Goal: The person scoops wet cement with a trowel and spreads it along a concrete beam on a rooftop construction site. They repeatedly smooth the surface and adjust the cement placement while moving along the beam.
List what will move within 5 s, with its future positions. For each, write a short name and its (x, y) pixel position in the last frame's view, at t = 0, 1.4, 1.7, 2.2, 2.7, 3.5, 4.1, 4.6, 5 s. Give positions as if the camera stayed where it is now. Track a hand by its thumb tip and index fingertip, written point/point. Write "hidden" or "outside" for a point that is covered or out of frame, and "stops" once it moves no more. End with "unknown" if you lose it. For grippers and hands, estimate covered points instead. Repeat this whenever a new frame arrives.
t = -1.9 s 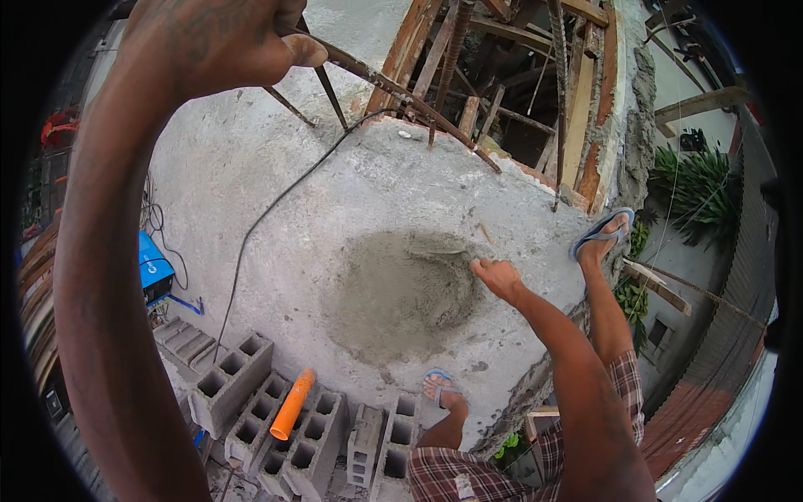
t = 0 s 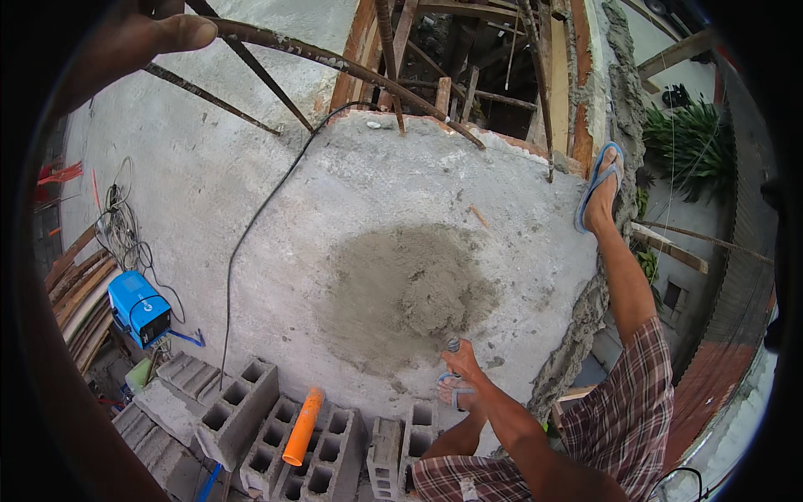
metal cement trowel: (443, 321) (612, 9) (638, 23) (570, 227) (414, 327) (473, 255) (494, 324) (450, 320) (425, 301)
left hand: (233, 50)/(158, 37) outside/(250, 3) (238, 42)/(190, 80) (181, 102)/(148, 119) (193, 42)/(142, 55) (211, 45)/(161, 43) (231, 37)/(167, 23) (225, 37)/(161, 32) (203, 58)/(172, 58)
right hand: (442, 354)/(449, 355) (616, 17)/(620, 22) (646, 34)/(649, 38) (575, 270)/(579, 266) (443, 347)/(447, 343) (495, 298)/(500, 286) (461, 362)/(471, 352) (454, 357)/(458, 351) (427, 334)/(434, 322)

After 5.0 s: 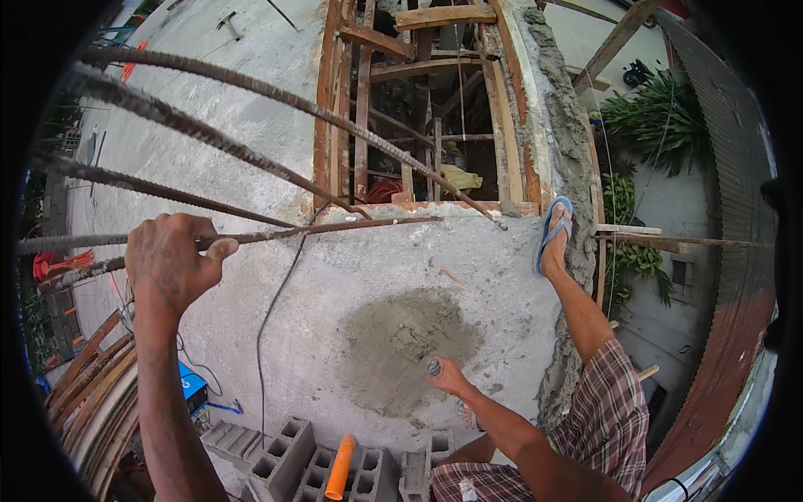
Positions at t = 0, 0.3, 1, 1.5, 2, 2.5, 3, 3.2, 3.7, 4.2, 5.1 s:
metal cement trowel: (420, 350) (477, 336) (658, 62) (592, 37) (540, 14) (555, 20) (559, 12) outside outside outside hidden
left hand: (228, 248)/(207, 245) (237, 271)/(218, 269) (284, 252)/(258, 239) (404, 44)/(379, 76) (396, 38)/(378, 64) (378, 38)/(365, 63) (368, 43)/(357, 67) (364, 45)/(355, 69) (351, 46)/(343, 70) (288, 130)/(292, 161) (502, 416)/(471, 418)
right hand: (427, 376)/(431, 365) (492, 378)/(495, 365) (669, 92)/(672, 97) (595, 48)/(597, 51) (543, 25)/(547, 27) (558, 28)/(563, 28) (569, 19)/(571, 19) (567, 7)/(566, 7) (570, 2)/(569, 2) (609, 2)/(616, 3) unknown

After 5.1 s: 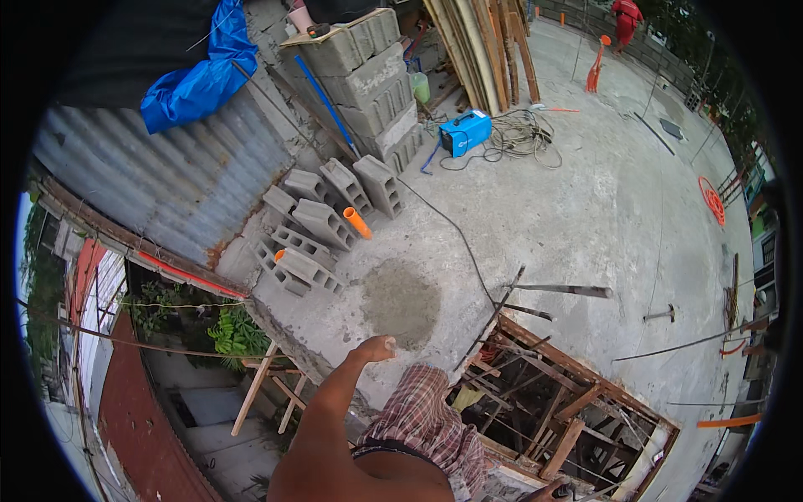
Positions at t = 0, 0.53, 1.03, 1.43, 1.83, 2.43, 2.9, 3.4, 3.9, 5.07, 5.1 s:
metal cement trowel: (565, 491) (504, 364) (467, 282) (485, 236) (498, 214) (575, 212) (619, 213) (639, 221) (644, 224) (720, 324) (719, 327)
left hand: (394, 357)/(389, 342) (333, 374)/(327, 369) (329, 379)/(326, 385) (344, 287)/(345, 290) (351, 175)/(350, 179) (482, 127)/(479, 131) (511, 120)/(506, 124) (585, 97)/(582, 100) (603, 130)/(602, 134) (721, 245)/(718, 246) (727, 252)/(723, 254)
right hand: (562, 476)/(559, 484) (490, 371)/(506, 361) (473, 298)/(478, 300) (484, 251)/(493, 258) (482, 222)/(473, 240) (492, 260)/(487, 256) (619, 217)/(612, 223) (643, 225)/(639, 223) (643, 226)/(640, 222) (717, 308)/(715, 310) (717, 311)/(715, 312)

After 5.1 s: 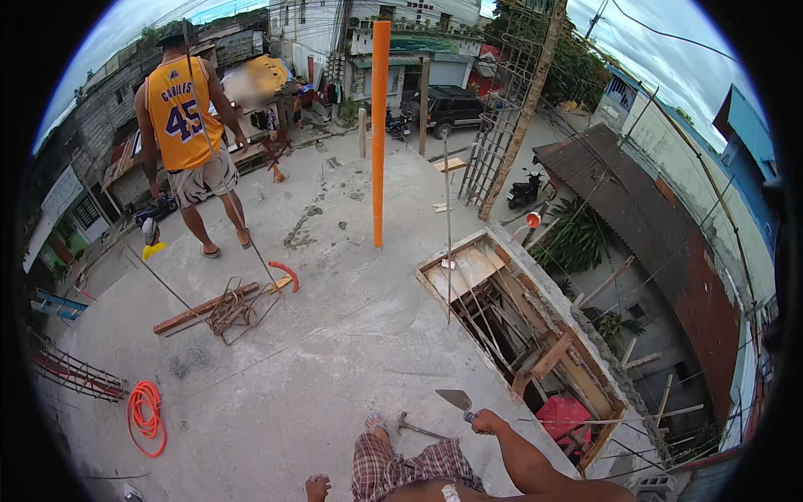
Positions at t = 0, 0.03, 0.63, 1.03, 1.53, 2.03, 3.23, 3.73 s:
metal cement trowel: (458, 402) (463, 399) (423, 282) (362, 194) (359, 199) (349, 206) (327, 192) (321, 208)
left hand: (326, 479)/(327, 478) (317, 462)/(316, 460) (300, 229)/(304, 230) (293, 249)/(291, 248) (322, 208)/(322, 211) (338, 216)/(335, 218) (327, 207)/(323, 210) (337, 206)/(331, 210)
right hand: (475, 431)/(477, 430) (478, 428)/(481, 428) (434, 295)/(436, 295) (366, 206)/(371, 208) (359, 206)/(365, 206) (351, 215)/(355, 210) (339, 199)/(335, 194) (339, 207)/(333, 207)

